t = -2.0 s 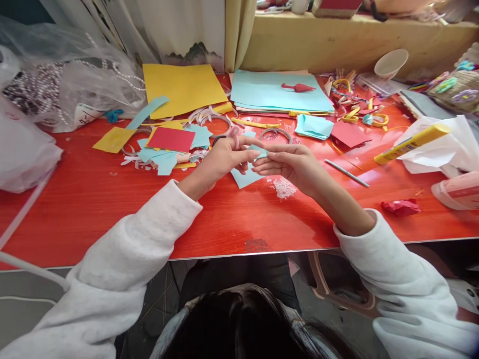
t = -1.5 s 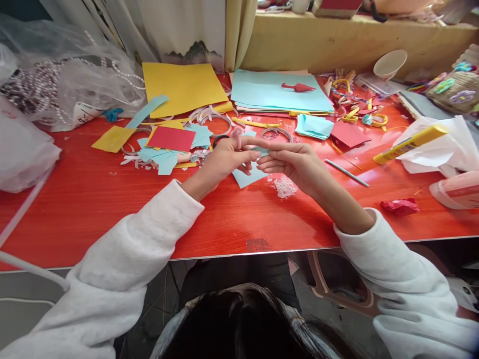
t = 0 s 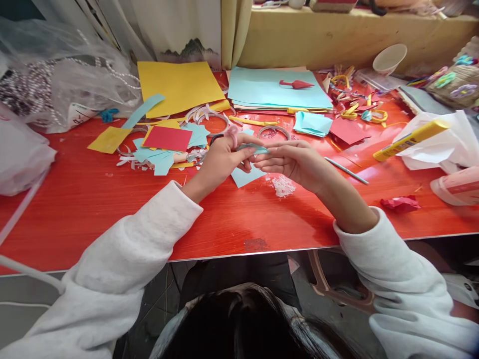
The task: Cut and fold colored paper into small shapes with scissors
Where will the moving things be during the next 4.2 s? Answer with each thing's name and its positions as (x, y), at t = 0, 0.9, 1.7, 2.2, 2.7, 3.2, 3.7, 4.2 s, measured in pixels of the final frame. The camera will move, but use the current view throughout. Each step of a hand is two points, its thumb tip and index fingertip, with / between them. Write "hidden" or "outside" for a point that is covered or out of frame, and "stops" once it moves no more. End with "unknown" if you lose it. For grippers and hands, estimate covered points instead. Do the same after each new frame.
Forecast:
small folded light blue paper: (256, 150) (250, 147) (260, 152) (260, 155) (252, 157) (255, 155) (261, 154) (271, 154)
left hand: (259, 148)/(264, 145) (264, 145)/(257, 147) (265, 147)/(264, 144) (261, 152)/(261, 150) (261, 157)/(256, 164) (261, 157)/(256, 163) (261, 145)/(256, 147) (265, 154)/(260, 151)
right hand: (269, 149)/(262, 152) (264, 146)/(258, 153) (270, 144)/(265, 153) (264, 147)/(261, 149) (261, 155)/(256, 156) (262, 148)/(260, 144) (260, 154)/(258, 163) (272, 146)/(262, 148)

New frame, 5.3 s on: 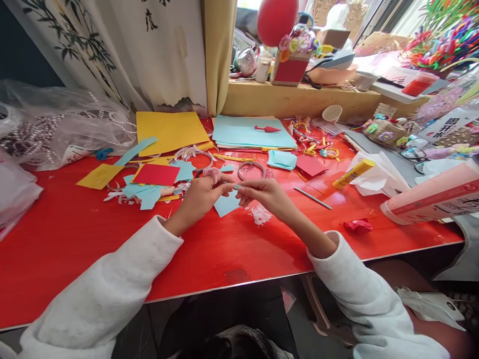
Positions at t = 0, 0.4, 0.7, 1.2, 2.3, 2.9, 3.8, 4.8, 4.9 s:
small folded light blue paper: (237, 186) (235, 187) (235, 187) (237, 189) (238, 191) (243, 191) (241, 195) (236, 199) (235, 197)
left hand: (235, 184)/(235, 187) (232, 174)/(231, 186) (233, 180)/(228, 189) (231, 186)/(230, 190) (230, 176)/(229, 187) (231, 182)/(230, 182) (232, 184)/(227, 191) (233, 191)/(230, 194) (232, 190)/(226, 195)
right hand: (237, 189)/(234, 194) (237, 188)/(236, 194) (237, 188)/(237, 195) (238, 188)/(239, 198) (236, 191)/(234, 195) (240, 188)/(236, 194) (236, 191)/(233, 196) (231, 198)/(230, 202) (229, 201)/(231, 206)

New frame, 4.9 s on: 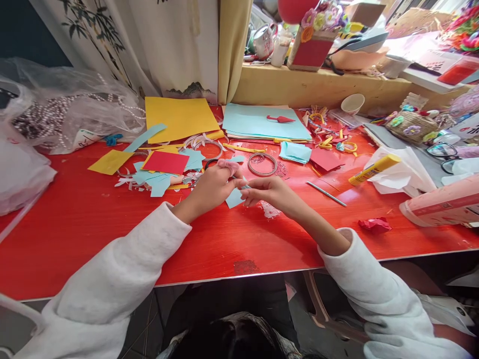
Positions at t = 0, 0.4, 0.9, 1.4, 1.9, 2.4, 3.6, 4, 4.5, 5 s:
small folded light blue paper: (246, 187) (245, 189) (247, 183) (246, 171) (246, 176) (245, 188) (254, 182) (254, 185) (253, 186) (249, 187)
left hand: (243, 180)/(237, 185) (241, 180)/(236, 186) (245, 170)/(236, 180) (248, 176)/(241, 181) (247, 181)/(239, 187) (246, 177)/(240, 180) (240, 163)/(241, 166) (236, 168)/(235, 177) (238, 170)/(236, 178) (242, 173)/(231, 180)
right hand: (241, 191)/(241, 197) (239, 195)/(243, 202) (247, 175)/(239, 186) (249, 178)/(246, 176) (247, 178)/(248, 181) (240, 188)/(241, 193) (253, 181)/(252, 189) (252, 182)/(251, 191) (251, 182)/(252, 192) (245, 186)/(247, 196)

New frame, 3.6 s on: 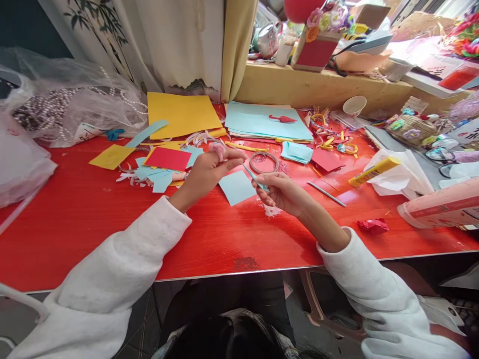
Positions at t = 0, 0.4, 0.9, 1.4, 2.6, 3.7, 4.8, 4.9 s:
small folded light blue paper: (257, 181) (257, 184) (256, 184) (251, 185) (247, 182) (248, 176) (245, 180) (245, 180)
left hand: (243, 161)/(244, 164) (239, 166)/(237, 175) (241, 168)/(238, 176) (245, 170)/(233, 178) (246, 172)/(233, 180) (251, 172)/(237, 184) (259, 179)/(237, 189) (260, 177)/(236, 189)
right hand: (256, 179)/(254, 187) (255, 180)/(253, 189) (253, 180)/(255, 190) (248, 184)/(249, 194) (244, 186)/(243, 192) (250, 179)/(246, 187) (243, 192)/(247, 199) (243, 192)/(247, 200)

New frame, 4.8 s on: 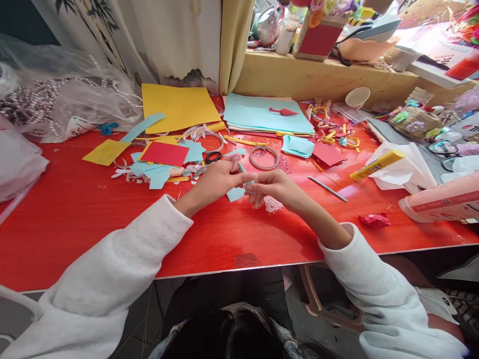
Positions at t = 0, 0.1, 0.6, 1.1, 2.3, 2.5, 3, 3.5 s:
small folded light blue paper: (245, 175) (245, 175) (250, 181) (269, 150) (288, 144) (290, 145) (275, 121) (254, 121)
thin white tape roll: (210, 142) (210, 142) (210, 142) (210, 142) (206, 136) (209, 131) (214, 87) (240, 123)
left hand: (260, 174)/(237, 185) (260, 172)/(236, 184) (258, 162)/(240, 185) (231, 135)/(236, 157) (229, 140)/(226, 131) (223, 132)/(219, 137) (199, 92)/(196, 99) (236, 145)/(229, 145)
right hand: (243, 188)/(247, 195) (243, 188)/(247, 195) (246, 188)/(255, 194) (266, 158)/(265, 167) (283, 147)/(282, 155) (284, 144)/(284, 154) (269, 130)/(260, 138) (252, 112)/(253, 118)

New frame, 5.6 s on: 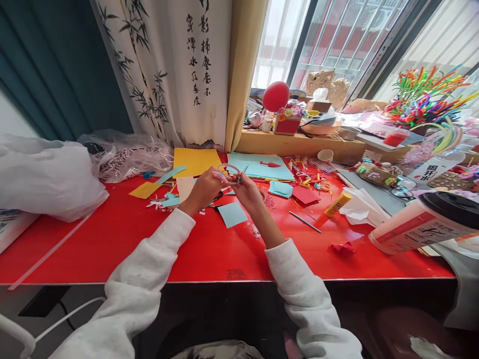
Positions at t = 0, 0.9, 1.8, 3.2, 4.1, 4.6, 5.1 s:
small folded light blue paper: (241, 177) (232, 183) (231, 184) (248, 175) (237, 180) stops
thin white tape roll: (229, 176) (220, 185) (233, 194) (218, 196) (216, 204) (219, 202) (218, 197)
right hand: (241, 171)/(239, 175) (231, 189)/(233, 196) (229, 188)/(231, 195) (246, 176)/(247, 173) (239, 177)/(239, 174) (239, 178)/(239, 175) (236, 178)/(235, 177)

